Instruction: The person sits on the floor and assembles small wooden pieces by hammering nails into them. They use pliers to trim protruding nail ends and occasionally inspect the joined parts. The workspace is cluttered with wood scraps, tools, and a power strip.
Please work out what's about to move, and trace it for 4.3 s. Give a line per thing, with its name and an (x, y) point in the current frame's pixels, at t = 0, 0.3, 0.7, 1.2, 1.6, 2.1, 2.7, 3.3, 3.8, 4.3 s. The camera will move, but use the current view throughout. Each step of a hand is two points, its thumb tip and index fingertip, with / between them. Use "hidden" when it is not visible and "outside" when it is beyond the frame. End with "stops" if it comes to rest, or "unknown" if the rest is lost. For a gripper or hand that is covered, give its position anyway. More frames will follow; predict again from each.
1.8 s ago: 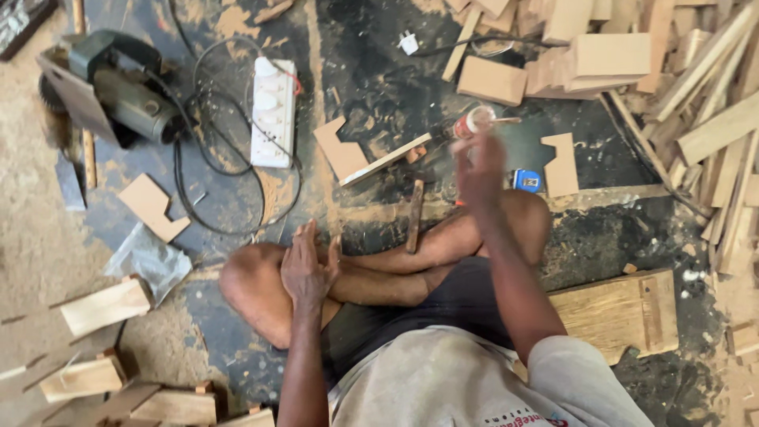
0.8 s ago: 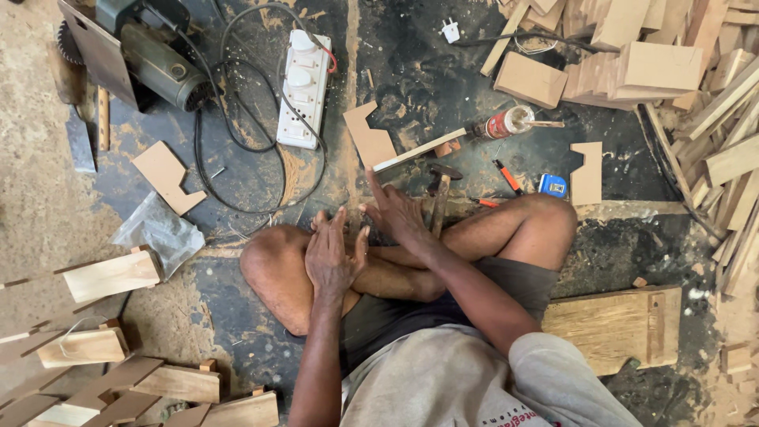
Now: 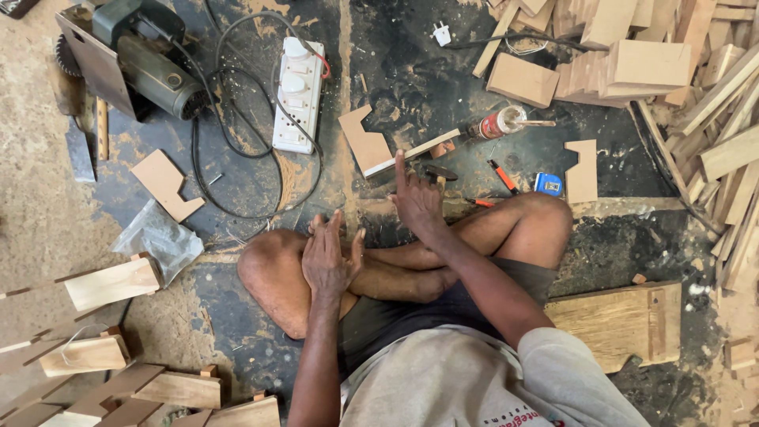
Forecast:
notched brown MDF panel: (164, 184) (164, 184) (164, 184) (155, 166) (191, 185) (355, 256) (459, 173) (401, 116) (372, 116) (368, 117)
left hand: (358, 232)/(336, 212) (360, 229)/(338, 209) (331, 221)/(303, 205) (184, 183)/(175, 171) (127, 200)/(126, 185) (335, 253)/(342, 233) (358, 289)/(337, 251) (413, 150)/(403, 135) (376, 129)/(369, 118) (379, 147)/(362, 115)
right hand: (388, 197)/(399, 147) (394, 196)/(404, 147) (419, 202)/(445, 163) (425, 196)/(451, 163) (421, 198)/(443, 168) (404, 283)/(413, 217) (500, 218)/(512, 171) (436, 142)/(446, 91) (396, 128)/(400, 79) (390, 130)/(393, 79)

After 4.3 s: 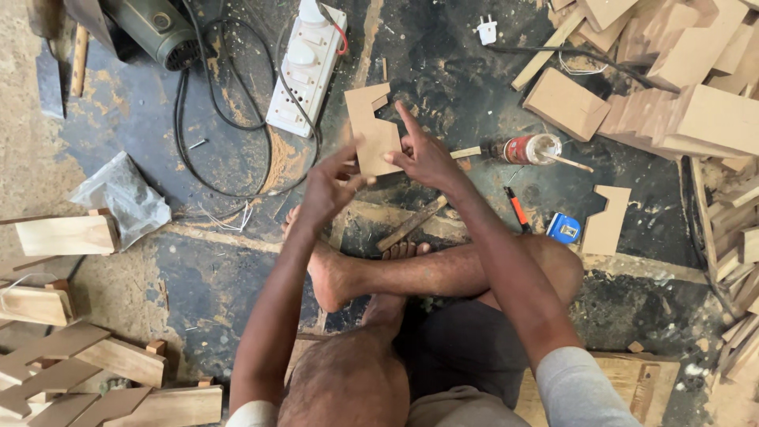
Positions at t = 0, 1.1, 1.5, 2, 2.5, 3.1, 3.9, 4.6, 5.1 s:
clear plastic bag of nails: (122, 198) (122, 198) (122, 198) (122, 198) (122, 198) (122, 198) (122, 198) (166, 193) (169, 195)
assembled wooden stand with notched sides: (63, 235) (63, 235) (63, 235) (63, 235) (63, 235) (63, 235) (89, 231) (73, 233) (85, 239)
left hand: (368, 177)/(356, 136) (369, 183)/(371, 165) (367, 184)/(369, 164) (377, 201)/(359, 172) (377, 199)/(360, 174) (175, 211)/(146, 208) (159, 204)/(140, 206) (184, 204)/(123, 189) (174, 197)/(145, 186)

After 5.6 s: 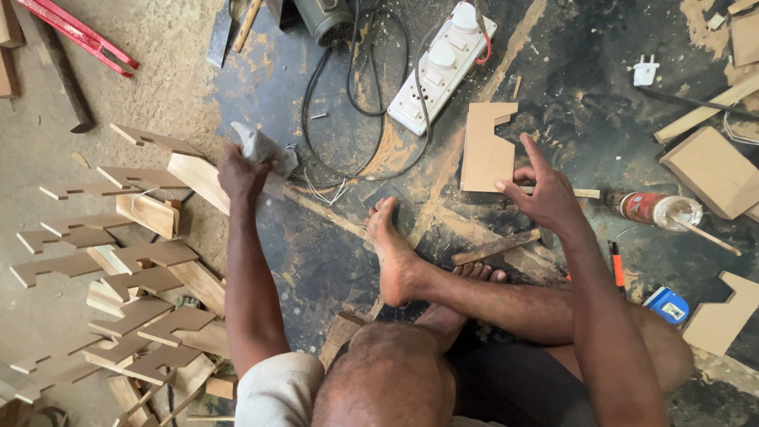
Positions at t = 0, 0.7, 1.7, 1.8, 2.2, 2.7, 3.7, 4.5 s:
clear plastic bag of nails: (263, 149) (266, 175) (257, 169) (258, 168) (265, 172) stops
left hand: (274, 160)/(249, 152) (276, 139)/(281, 142) (283, 146)/(279, 143) (283, 140)/(279, 137) (371, 154)/(374, 153) (471, 185)/(469, 172) (470, 184)/(469, 175) (478, 188)/(482, 189)
right hand: (499, 185)/(529, 131) (500, 185)/(530, 133) (500, 188)/(531, 133) (500, 188)/(530, 133) (499, 187)/(530, 132) (498, 187)/(530, 132) (498, 186)/(531, 133) (507, 181)/(556, 122)

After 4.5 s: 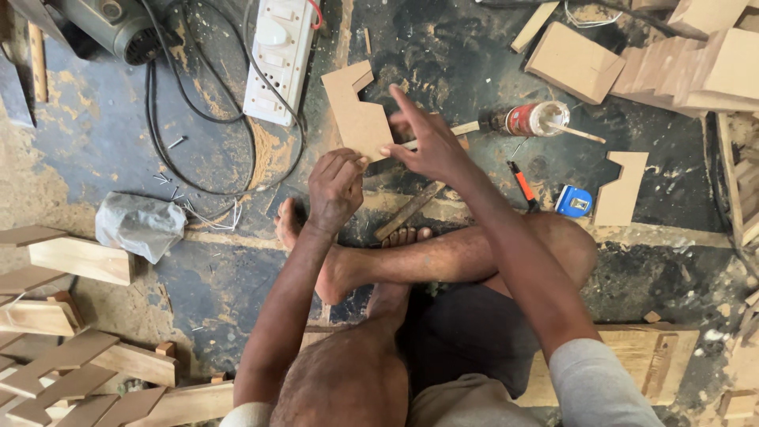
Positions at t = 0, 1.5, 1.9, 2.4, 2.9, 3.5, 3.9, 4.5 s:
hammer with wooden handle: (415, 205) (404, 187) (404, 174) (414, 177) (400, 178) (402, 175) (413, 112) (397, 108)
left hand: (361, 163)/(364, 163) (361, 165)/(357, 149) (361, 164)/(356, 150) (362, 164)/(358, 148) (362, 163)/(357, 147) (361, 161)/(357, 147) (362, 162)/(355, 150) (366, 169)/(360, 146)
right hand: (386, 145)/(401, 73) (423, 214)/(423, 173) (421, 205)/(412, 172) (423, 203)/(419, 172) (420, 204)/(413, 173) (420, 200)/(420, 169) (385, 157)/(432, 103) (379, 153)/(406, 107)

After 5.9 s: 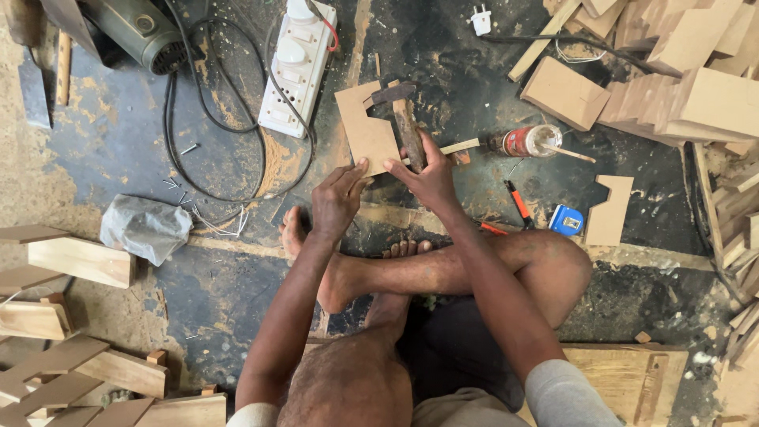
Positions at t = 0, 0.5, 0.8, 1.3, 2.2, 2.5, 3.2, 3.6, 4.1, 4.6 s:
hammer with wooden handle: (406, 123) (407, 122) (407, 122) (406, 123) (407, 124) (406, 124) (406, 123) (406, 124) (412, 131) (401, 183)
left hand: (367, 180)/(365, 162) (362, 179)/(366, 161) (360, 182)/(364, 163) (370, 199)/(354, 174) (363, 178)/(364, 168) (359, 182)/(361, 164) (354, 175)/(349, 162) (373, 160)/(363, 141) stops
right hand: (386, 163)/(405, 130) (387, 163)/(407, 130) (387, 163)/(407, 129) (386, 163)/(408, 127) (386, 164)/(406, 132) (386, 162)/(405, 131) (387, 163)/(408, 130) (386, 162)/(406, 129) (403, 159)/(425, 125) (418, 212)/(417, 176)

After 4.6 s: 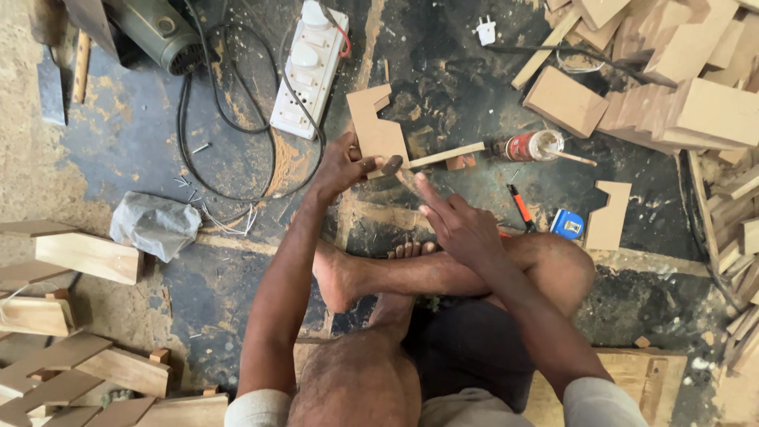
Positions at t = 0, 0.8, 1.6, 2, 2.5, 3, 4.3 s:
hammer with wooden handle: (410, 183) (425, 184) (439, 199) (408, 190) (416, 182) (401, 188) (416, 138)
right hand: (426, 212)/(426, 176) (430, 211)/(436, 178) (429, 217)/(438, 190) (420, 214)/(428, 183) (426, 214)/(426, 183) (419, 219)/(416, 186) (405, 172)/(438, 118)

